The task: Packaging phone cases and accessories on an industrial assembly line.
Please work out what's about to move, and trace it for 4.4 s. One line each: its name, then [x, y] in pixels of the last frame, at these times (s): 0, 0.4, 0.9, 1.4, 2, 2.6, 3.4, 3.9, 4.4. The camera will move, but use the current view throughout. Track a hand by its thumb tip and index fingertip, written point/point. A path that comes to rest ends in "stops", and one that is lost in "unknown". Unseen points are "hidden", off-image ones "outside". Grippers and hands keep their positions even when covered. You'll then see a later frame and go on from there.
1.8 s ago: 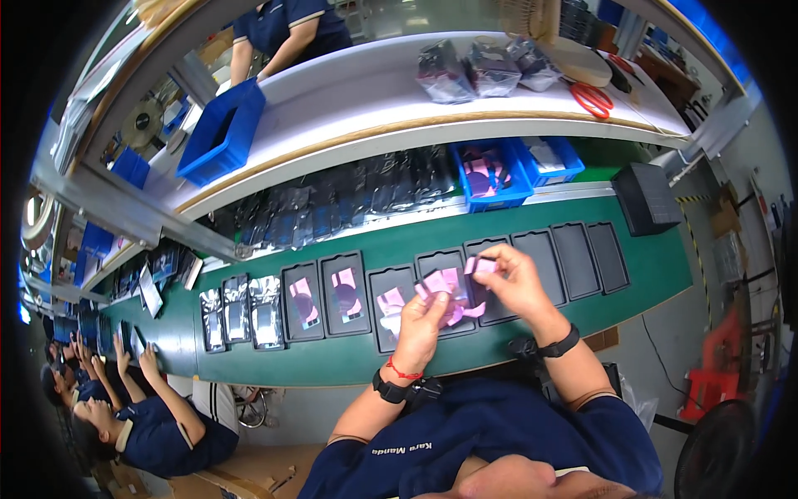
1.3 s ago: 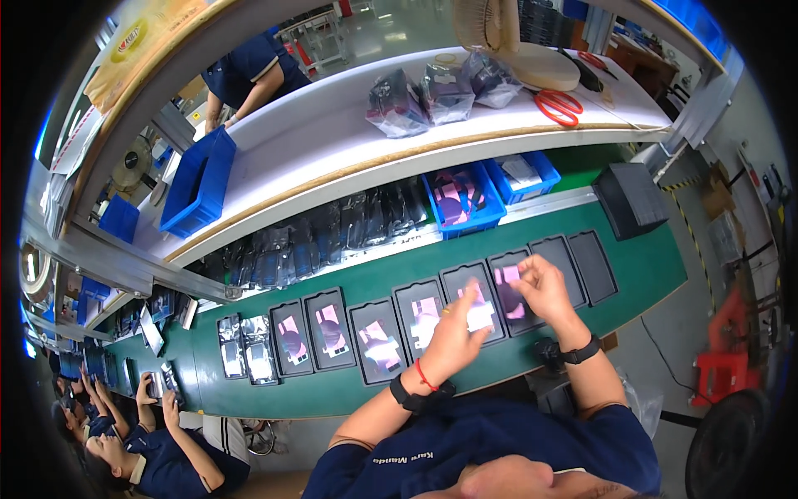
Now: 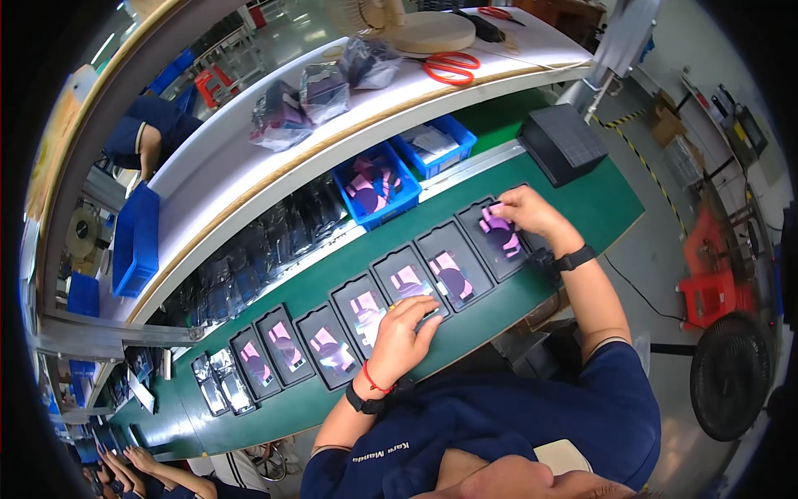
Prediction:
pink and black insert: [495, 221] [536, 219] [539, 215] stops
white paper card: hidden hidden hidden hidden [301, 351] [252, 371] stops
white paper card: hidden hidden hidden hidden hidden [272, 384] [289, 347] [287, 367] [287, 367]
white paper card: hidden hidden hidden hidden hidden hidden [270, 382] [327, 360] [324, 362]
stack of white paper cards: hidden hidden [426, 144] [386, 246] [277, 375] [263, 391] [261, 395] [279, 370] [320, 345]
left hand: [437, 319]/[434, 306] [480, 325]/[482, 305] [431, 324]/[430, 309] [383, 276]/[406, 256] [277, 377]/[283, 356] [275, 389]/[272, 374] [279, 386]/[273, 380] [283, 370]/[290, 356] [321, 344]/[327, 330]
right hand: [494, 211]/[496, 211] [530, 205]/[529, 197] [426, 157]/[430, 131] [415, 244]/[402, 233] [299, 334]/[303, 332] [276, 373]/[280, 370] [290, 344]/[293, 334] [331, 348]/[328, 334] [378, 309]/[384, 305]

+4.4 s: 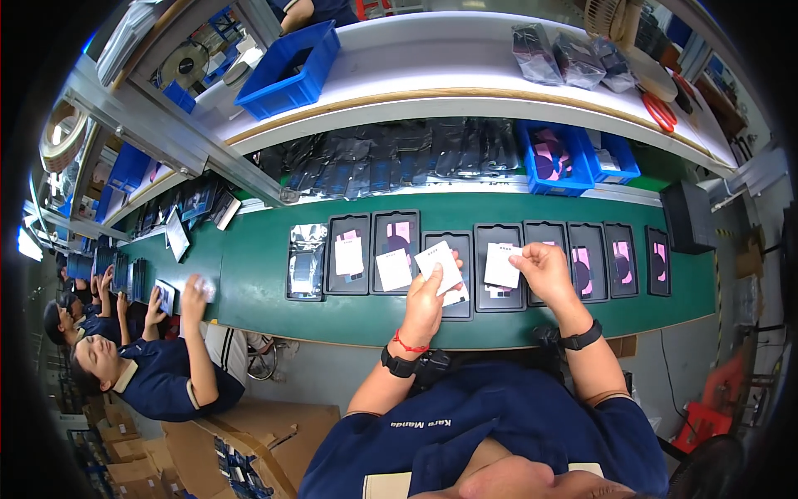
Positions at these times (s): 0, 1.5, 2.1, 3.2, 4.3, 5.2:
black plastic tray: [349, 253] [349, 253] [349, 253] [349, 253] [305, 257] [300, 259]
black plastic tray: [395, 251] [395, 251] [395, 251] [395, 251] [339, 244] [317, 243]
white paper card: [503, 264] [470, 272] stops
stack of white paper cards: [439, 267] [566, 258] [588, 259] hidden hidden [546, 258]
white paper card: hidden [580, 258] [600, 257] stops
white paper card: hidden hidden [651, 262] [624, 259] stops
screen in silver antistatic bag: hidden hidden hidden [315, 174] [269, 242] [271, 244]
left hand: [443, 266]/[453, 257] [563, 263]/[568, 262] [592, 317]/[594, 283] [334, 212]/[356, 182] [314, 289]/[309, 259] [304, 188]/[309, 166]
right hand: [508, 264]/[513, 263] [599, 255]/[599, 255] [658, 259]/[660, 254] [480, 227]/[455, 192] [349, 292]/[352, 260] [392, 291]/[379, 268]

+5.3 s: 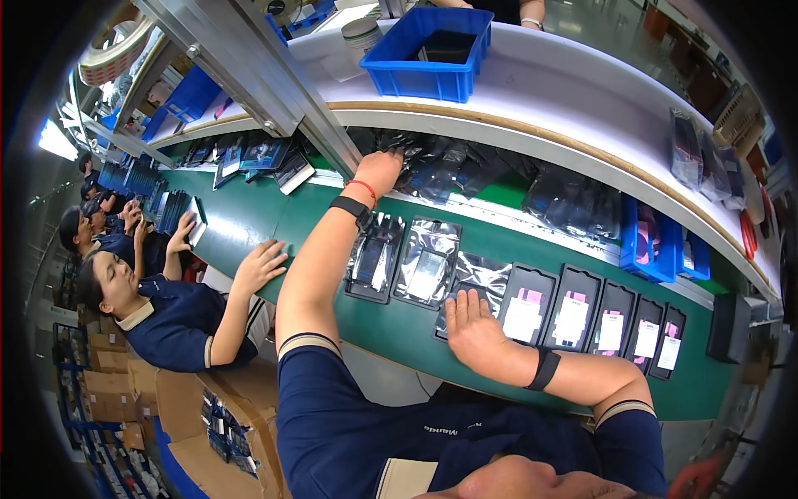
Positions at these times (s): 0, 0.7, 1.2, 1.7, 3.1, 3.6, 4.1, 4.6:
black plastic tray: [473, 298] [473, 298] [473, 298] [473, 298] [473, 298] [473, 298] [328, 265] [327, 262]
black plastic tray: [526, 306] [526, 306] [526, 306] [501, 299] [470, 292] [470, 292] [370, 267] [365, 264]
black plastic tray: [572, 311] [572, 311] [572, 311] hidden [569, 304] [509, 290] [428, 268] [430, 272]
black plastic tray: [611, 321] [611, 321] hidden hidden [614, 327] [554, 308] [473, 293] [473, 293]
screen in silver antistatic bag: [474, 291] [479, 297] [436, 299] [436, 299] [436, 299] [436, 299] [327, 266] [327, 260]
screen in silver antistatic bag: [409, 157] [461, 227] [532, 300] [501, 297] [470, 291] [470, 291] [370, 266] [365, 262]
screen in silver antistatic bag: hidden hidden hidden [429, 156] [582, 309] [514, 283] [429, 262] [432, 268]
screen in silver antistatic bag: hidden hidden hidden hidden [620, 326] [559, 303] [474, 291] [474, 291]
screen in silver antistatic bag: hidden hidden hidden hidden hidden [456, 172] [450, 163] [489, 198]
left hand: [388, 171]/[398, 152] [428, 265]/[443, 242] [532, 353]/[534, 323] [509, 366]/[519, 318] [569, 364]/[580, 313] [523, 352]/[520, 291] [443, 332]/[434, 266] [439, 261]/[441, 223]
right hand: [461, 329]/[457, 301] [463, 342]/[461, 306] [529, 229]/[536, 223] [415, 200]/[415, 163] [607, 367]/[614, 340] [537, 356]/[543, 327] [468, 223]/[442, 203] [509, 242]/[494, 226]

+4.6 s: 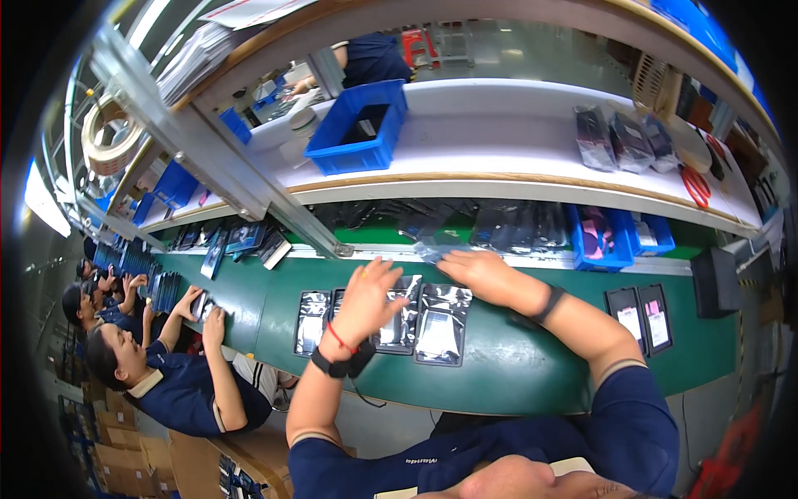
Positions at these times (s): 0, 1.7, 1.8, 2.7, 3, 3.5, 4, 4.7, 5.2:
black plastic tray: [398, 314] [398, 314] [398, 314] [396, 313] [376, 317] hidden hidden hidden hidden
black plastic tray: [441, 324] [441, 324] [441, 324] [446, 324] [420, 322] hidden hidden [276, 319] [276, 319]
black plastic tray: [627, 322] [489, 323] [307, 315] stops
black plastic tray: [655, 318] [655, 318] [655, 318] [590, 320] [517, 325] [341, 321] stops
screen in silver antistatic bag: [399, 312] [399, 312] [399, 312] [398, 309] [376, 309] hidden hidden hidden hidden
screen in silver antistatic bag: [441, 323] [441, 323] [441, 323] [446, 316] [422, 316] [275, 312] stops
screen in silver antistatic bag: [436, 240] [489, 318] [308, 313] stops
screen in silver antistatic bag: hidden [435, 223] [506, 256] [591, 315] [518, 322] [341, 319] stops
stack of black plastic trays: hidden hidden hidden hidden hidden hidden hidden [680, 277] [635, 288]
left hand: [405, 304]/[401, 271] [417, 224]/[418, 230] [480, 267]/[474, 271] [466, 340]/[422, 305] [428, 348]/[387, 312] [268, 323]/[247, 304] [515, 373]/[533, 338] [686, 296]/[681, 296] [626, 326]/[615, 317]
right hand: [463, 273]/[446, 262] [530, 325]/[537, 300] [534, 296]/[532, 283] [595, 325]/[613, 304] [520, 328]/[543, 302] [398, 336]/[400, 302] [725, 286]/[738, 282] [703, 285]/[718, 284] [632, 303]/[638, 310]

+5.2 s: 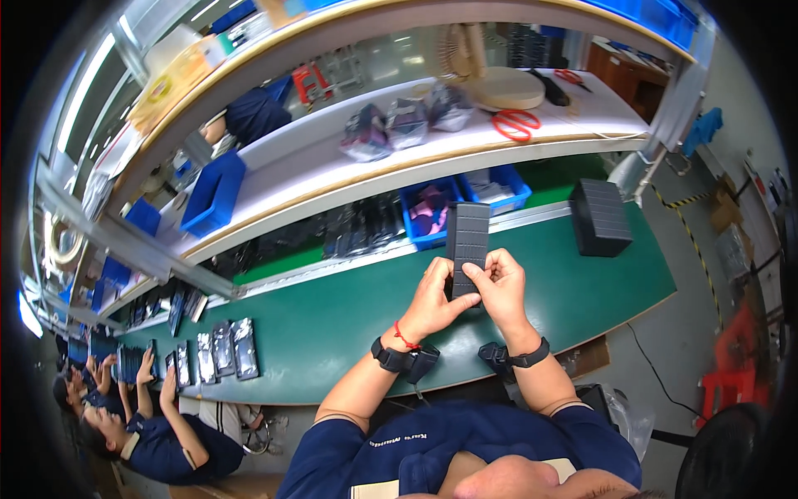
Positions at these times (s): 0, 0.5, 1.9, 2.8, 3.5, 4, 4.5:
black plastic tray: hidden hidden [322, 321] [268, 341] stops
black plastic tray: hidden hidden [333, 320] [307, 341] stops
black plastic tray: hidden hidden hidden hidden hidden [345, 317] [338, 333]
stack of black plastic trays: [469, 249] [349, 302] [366, 313] [379, 307] [363, 285] [377, 312] [412, 319]
left hand: [472, 289]/[457, 283] [351, 312]/[350, 324] [333, 334]/[333, 343] [312, 347]/[284, 322] [380, 316]/[363, 305] [341, 312]/[342, 318] [401, 305]/[396, 318]
right hand: [469, 265]/[481, 269] [402, 283]/[421, 295] [365, 315]/[376, 314] [397, 297]/[411, 290] [376, 318]/[396, 282] [389, 300]/[399, 307] [420, 300]/[429, 307]

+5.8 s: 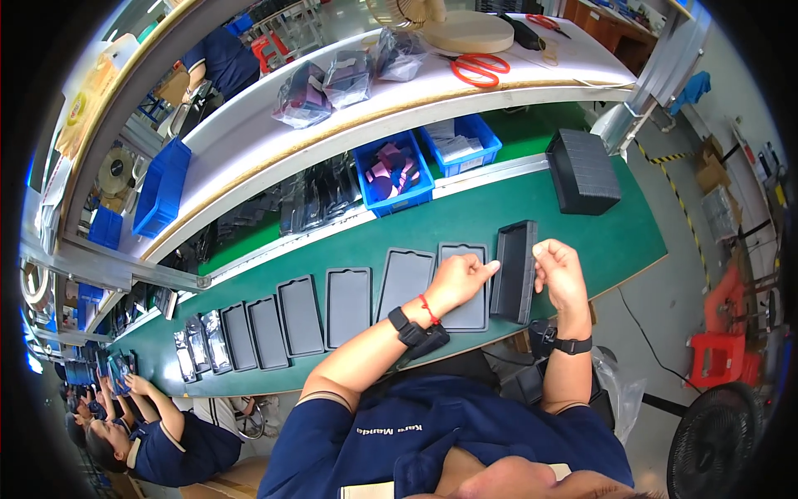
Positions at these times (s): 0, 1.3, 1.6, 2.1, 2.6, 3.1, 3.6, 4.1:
black plastic tray: [463, 287] [463, 287] [463, 287] [463, 287] [463, 287] [463, 287] [463, 287] [397, 276]
black plastic tray: [506, 271] [503, 270] [503, 270] [503, 270] [503, 270] [503, 270] [498, 265] [464, 253]
black plastic tray: hidden hidden hidden [553, 218] [566, 239] stops
black plastic tray: hidden hidden hidden [545, 217] [544, 239] [610, 237] [598, 236] [598, 236]
black plastic tray: hidden [548, 149] [530, 157] [547, 217] [544, 242] [528, 228] [649, 227] [621, 228]
tall stack of black trays: [582, 171] [573, 148] stops
left hand: [494, 263]/[480, 278] [560, 161]/[551, 169] [541, 182]/[530, 175] [563, 236]/[551, 240] [556, 252]/[546, 264] [543, 239]/[532, 252] [511, 329]/[529, 288] [454, 322]/[463, 286]
right hand: [534, 248]/[531, 258] [563, 142]/[574, 129] [568, 138]/[580, 127] [575, 228]/[571, 234] [579, 243]/[580, 248] [635, 231]/[634, 238] [654, 230]/[668, 219] [624, 232]/[637, 219]

